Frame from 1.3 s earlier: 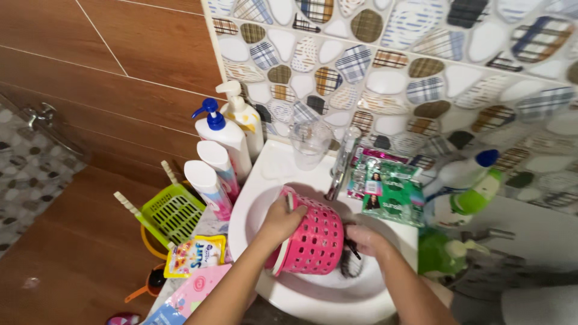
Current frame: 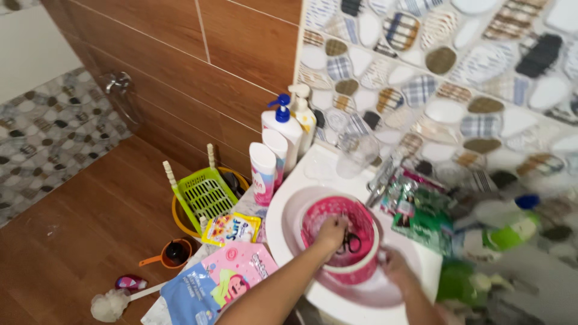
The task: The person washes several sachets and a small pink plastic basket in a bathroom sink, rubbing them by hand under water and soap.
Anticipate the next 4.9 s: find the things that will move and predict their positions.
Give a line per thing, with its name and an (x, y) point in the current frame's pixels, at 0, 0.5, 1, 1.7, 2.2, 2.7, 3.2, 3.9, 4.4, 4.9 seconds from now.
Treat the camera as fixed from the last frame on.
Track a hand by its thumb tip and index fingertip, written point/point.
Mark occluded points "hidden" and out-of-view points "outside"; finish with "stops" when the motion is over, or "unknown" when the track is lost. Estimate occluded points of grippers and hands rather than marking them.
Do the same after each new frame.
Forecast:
small black-handled scissors: (349, 239) (349, 240) (348, 240) (349, 261) (340, 265) (340, 267) (339, 263) (340, 270) (339, 275) (340, 259)
gray scrub brush: (383, 258) (384, 261) (386, 265) (366, 251) (365, 249) (371, 249) (367, 251) (361, 260) (353, 264) (372, 260)
left hand: (347, 219)/(351, 228) (351, 228)/(352, 231) (349, 228)/(348, 235) (359, 251)/(361, 245) (352, 260)/(353, 248) (353, 263)/(353, 254) (344, 268)/(355, 257) (345, 270)/(352, 266) (344, 271)/(355, 269) (339, 253)/(349, 253)
right hand: (379, 257)/(381, 242) (363, 272)/(364, 242) (391, 276)/(393, 264) (365, 265)/(367, 237) (363, 266)/(361, 253) (364, 270)/(355, 253) (360, 276)/(350, 260) (359, 279)/(347, 266) (358, 279)/(345, 260) (359, 275)/(355, 254)

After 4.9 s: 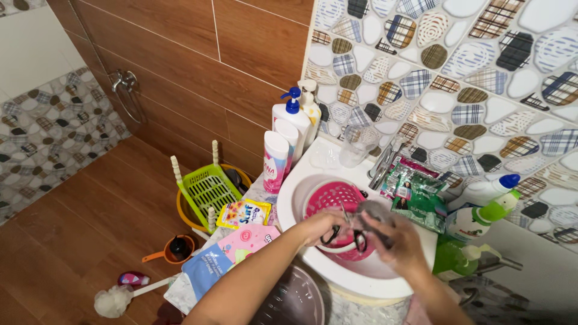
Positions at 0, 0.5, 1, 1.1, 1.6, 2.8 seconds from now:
small black-handled scissors: (347, 229) (344, 230) (346, 217) (349, 224) (351, 222) (360, 238)
gray scrub brush: (377, 222) (355, 237) (375, 237) (370, 238) (380, 233) (379, 220)
left hand: (345, 224)/(354, 223) (344, 197)/(365, 200) (345, 203)/(355, 209) (351, 208)/(358, 211) (354, 206)/(355, 207) (360, 232)/(365, 229)
right hand: (366, 236)/(363, 217) (351, 235)/(355, 212) (363, 236)/(364, 213) (363, 235)/(364, 212) (367, 226)/(370, 208) (370, 232)/(377, 205)

